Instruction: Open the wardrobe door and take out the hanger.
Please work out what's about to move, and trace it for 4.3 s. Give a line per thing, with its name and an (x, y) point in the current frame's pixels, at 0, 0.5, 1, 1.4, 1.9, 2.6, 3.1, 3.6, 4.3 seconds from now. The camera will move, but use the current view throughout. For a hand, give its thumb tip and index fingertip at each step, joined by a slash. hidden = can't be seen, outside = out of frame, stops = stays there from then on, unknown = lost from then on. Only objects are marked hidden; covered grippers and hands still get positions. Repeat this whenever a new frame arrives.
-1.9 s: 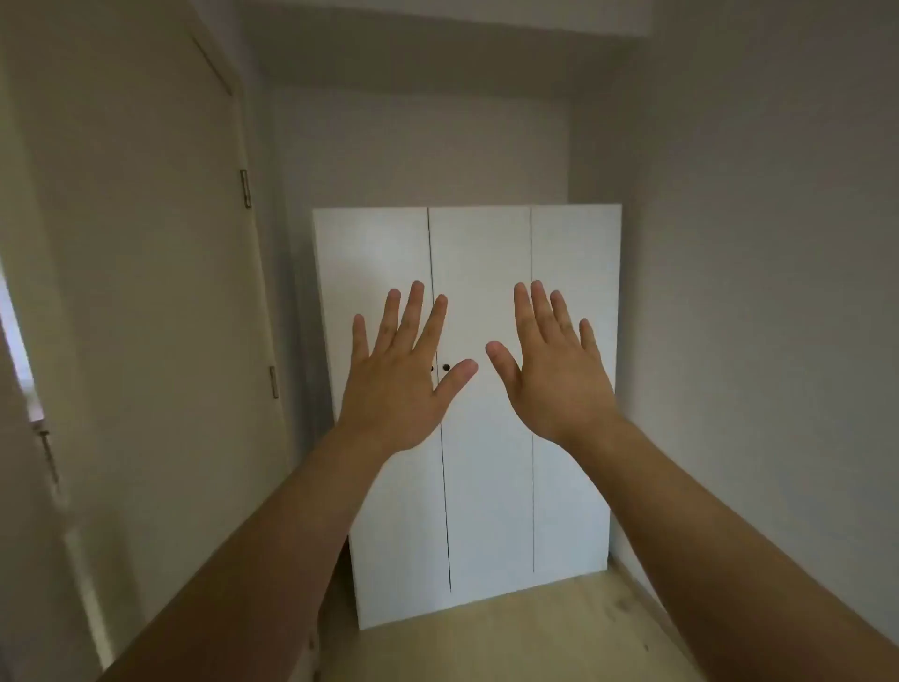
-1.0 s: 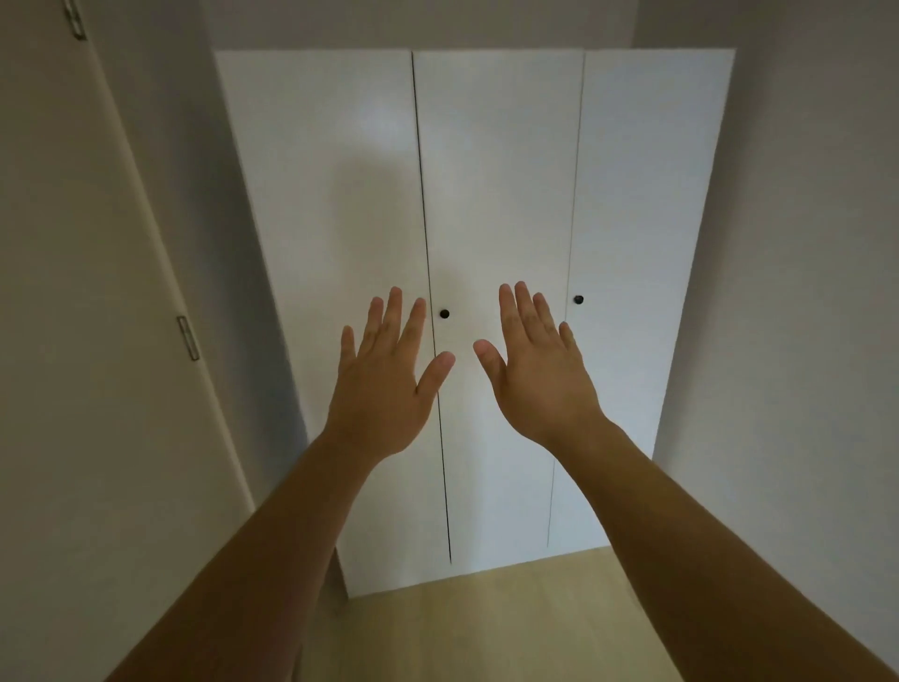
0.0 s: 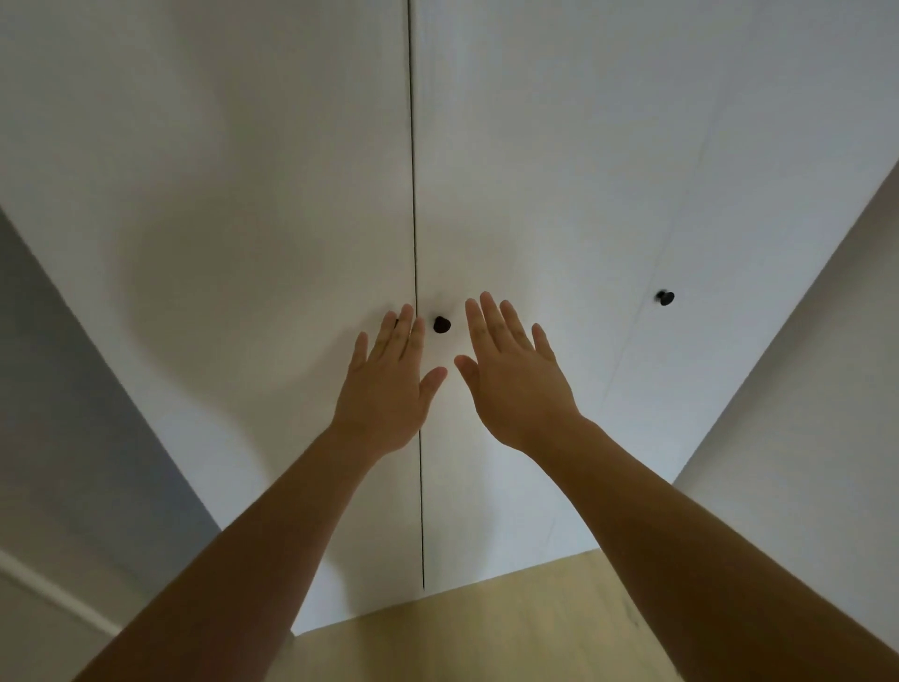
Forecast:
white wardrobe door with left hinges: (274, 309) (272, 321) (272, 329) (280, 347) (268, 357) (184, 377) (112, 391) (27, 381) outside
left hand: (442, 363)/(417, 315) (427, 357)/(409, 320) (412, 370)/(405, 333) (385, 415)/(393, 390) (355, 421)/(350, 379) (271, 484)/(235, 458) (42, 634)/(22, 606) outside outside
right hand: (461, 355)/(476, 302) (458, 350)/(467, 301) (447, 354)/(450, 301) (408, 360)/(410, 321) (408, 379)/(388, 380) (297, 476)/(296, 517) (120, 630)/(125, 652) outside outside

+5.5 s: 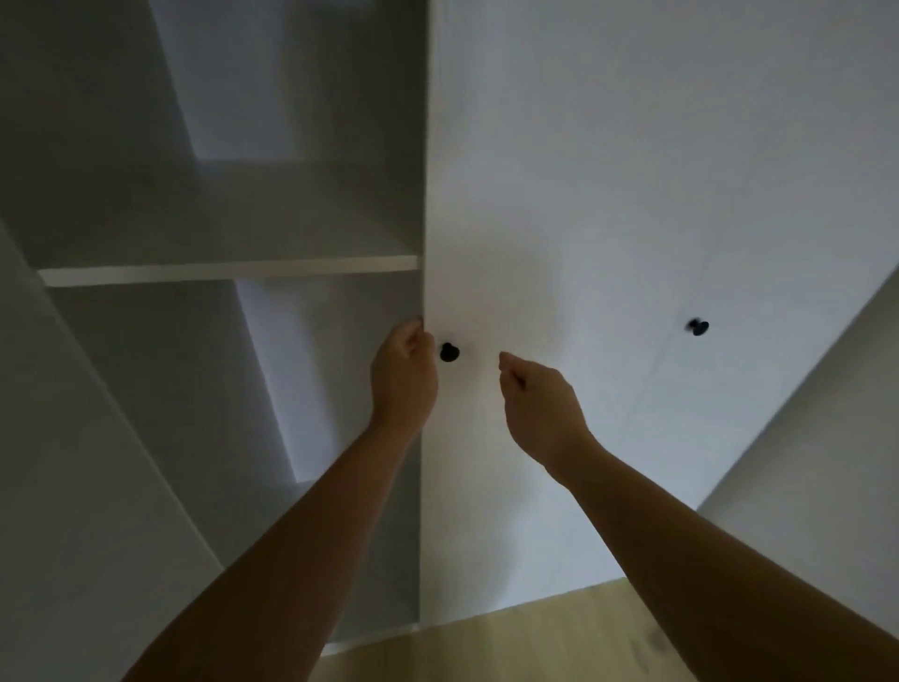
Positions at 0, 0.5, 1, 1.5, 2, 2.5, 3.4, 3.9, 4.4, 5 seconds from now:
white wardrobe door with right hinges: (562, 323) (565, 331) (629, 378) (747, 426) (830, 406) (828, 378) (682, 453) stops
left hand: (425, 332)/(438, 328) (424, 332)/(440, 345) (520, 437)/(540, 435) (777, 542)/(801, 562) outside outside (570, 493)/(569, 483) (413, 353)/(419, 359) (434, 344)/(442, 347) (437, 327)/(438, 321)
right hand: (508, 370)/(502, 351) (515, 385)/(509, 361) (597, 461)/(575, 415) (854, 590)/(794, 527) outside outside (709, 539)/(674, 520) (482, 399)/(474, 414) (457, 390)/(452, 402) (442, 378)/(453, 371)

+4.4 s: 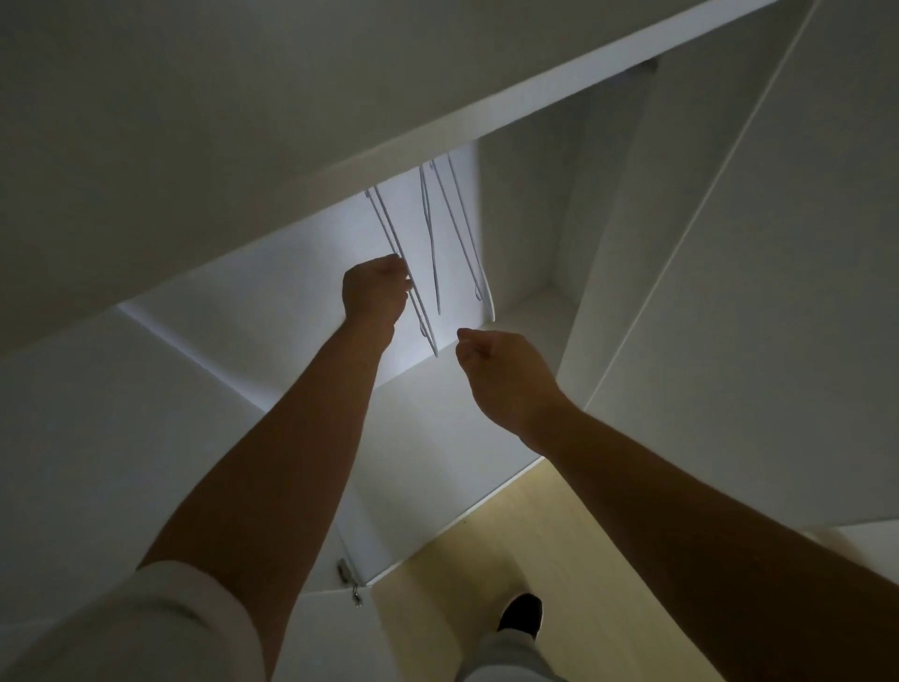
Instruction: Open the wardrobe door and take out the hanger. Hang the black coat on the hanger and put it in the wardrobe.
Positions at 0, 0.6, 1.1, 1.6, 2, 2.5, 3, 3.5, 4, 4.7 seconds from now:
white wire hanger: (399, 264) (383, 253) (359, 291) (345, 268) (362, 321) (781, 609) outside hidden hidden hidden
left hand: (403, 271)/(415, 270) (402, 250)/(398, 240) (385, 259)/(386, 262) (380, 241)/(380, 241) (427, 309)/(422, 304) (844, 546)/(820, 562) outside unknown
right hand: (474, 343)/(468, 356) (447, 334)/(453, 310) (441, 326)/(448, 367) (429, 329)/(411, 330) (490, 398)/(475, 373) outside unknown

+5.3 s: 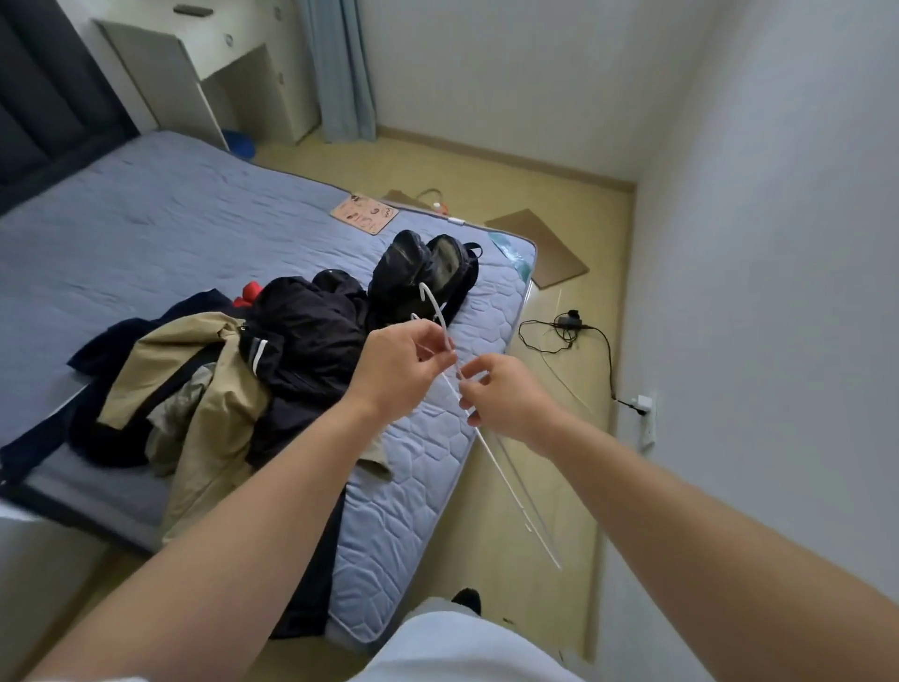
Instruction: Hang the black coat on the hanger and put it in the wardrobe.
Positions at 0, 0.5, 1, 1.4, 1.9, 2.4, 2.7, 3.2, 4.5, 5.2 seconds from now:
white wire hanger: (475, 415) (491, 314) (432, 317) (379, 329) (383, 334) (370, 326) (355, 313) (318, 225) (277, 314) (302, 211)
black coat with striped trim: (309, 359) (309, 359) (309, 359) (309, 359) (309, 359) (310, 347) (300, 326) (308, 318) (285, 428) (288, 370)
left hand: (454, 357)/(450, 353) (470, 278)/(471, 266) (376, 360)/(380, 350) (350, 391)/(344, 394) (370, 379)/(364, 396) (335, 367)/(334, 376) (317, 322)/(316, 323) (278, 219)/(269, 211) (163, 323)/(155, 321) (220, 333)/(213, 329)
right hand: (461, 378)/(457, 376) (476, 289)/(479, 293) (411, 299)/(426, 312) (375, 317)/(384, 338) (378, 329)/(388, 348) (364, 326)/(380, 342) (353, 315)/(367, 325) (307, 277)/(325, 254) (217, 283)/(213, 268) (248, 180)/(253, 171)

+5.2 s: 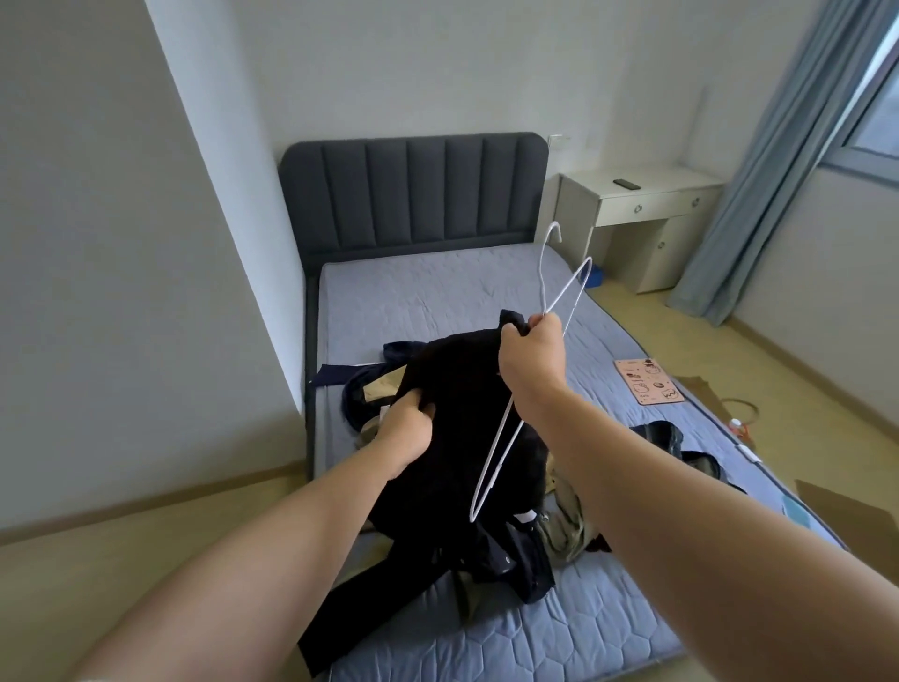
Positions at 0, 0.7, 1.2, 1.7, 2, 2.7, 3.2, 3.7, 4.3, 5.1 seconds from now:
white wire hanger: (534, 366) (533, 398) (547, 372) (595, 362) (609, 360) (636, 385) (584, 439) (501, 440) (478, 443) (474, 472)
black coat with striped trim: (457, 457) (462, 481) (480, 471) (512, 465) (522, 461) (488, 453) (451, 500) (413, 550) (400, 543) (412, 531)
left hand: (428, 401)/(429, 394) (485, 347)/(510, 309) (472, 405)/(461, 456) (470, 434)/(455, 461) (507, 488)/(482, 477) (458, 286)/(447, 325) (413, 321)/(400, 328) (353, 355)/(339, 370) (341, 384)/(329, 369) (413, 359)/(399, 386)
right hand: (513, 325)/(522, 321) (503, 382)/(514, 361) (525, 360)/(535, 331) (566, 348)/(581, 325) (579, 341)/(597, 321) (606, 348)/(631, 342) (556, 362)/(553, 384) (506, 396)/(510, 427) (481, 410)/(495, 434) (477, 423)/(478, 438)

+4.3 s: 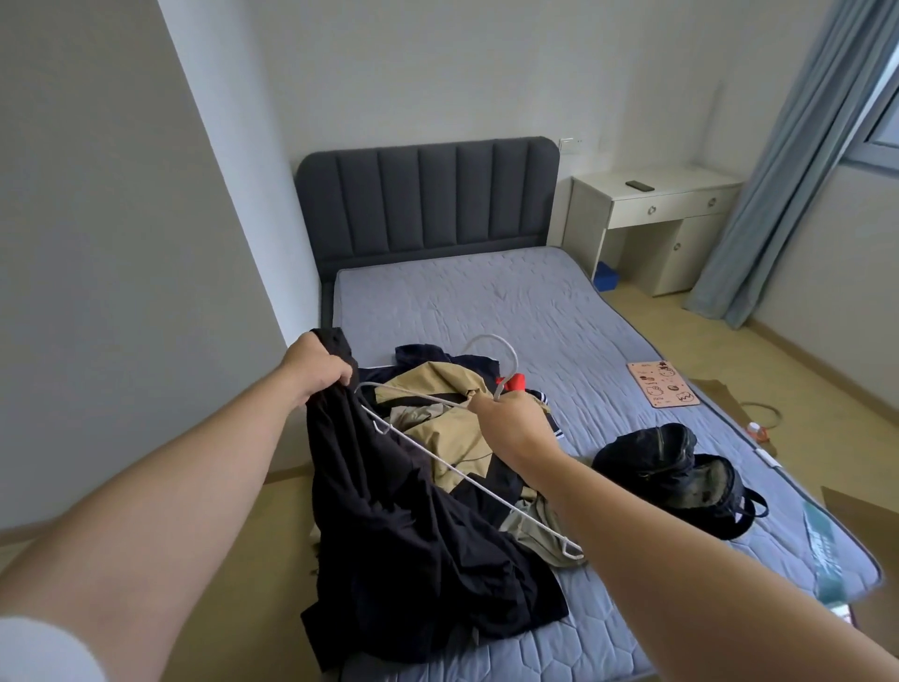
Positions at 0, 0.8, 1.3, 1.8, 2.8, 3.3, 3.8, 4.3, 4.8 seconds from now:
white wire hanger: (473, 436) (471, 465) (468, 448) (491, 410) (493, 380) (474, 403) (410, 407) (432, 406) (422, 389)
black coat with striped trim: (400, 534) (411, 522) (436, 476) (456, 459) (470, 451) (428, 465) (432, 455) (427, 462) (402, 447)
left hand: (345, 381)/(333, 366) (412, 356)/(399, 382) (474, 338)/(475, 357) (444, 365)/(409, 416) (506, 317)/(491, 297) (492, 336)/(447, 343) (414, 335)/(422, 292) (428, 336)/(422, 327) (413, 302)/(416, 295)
right hand: (477, 405)/(490, 427) (474, 418)/(474, 432) (475, 384)/(459, 388) (515, 339)/(513, 349) (534, 318)/(503, 329) (484, 402)/(476, 371) (481, 366)/(480, 373) (473, 337)/(453, 325) (450, 435)/(486, 372)

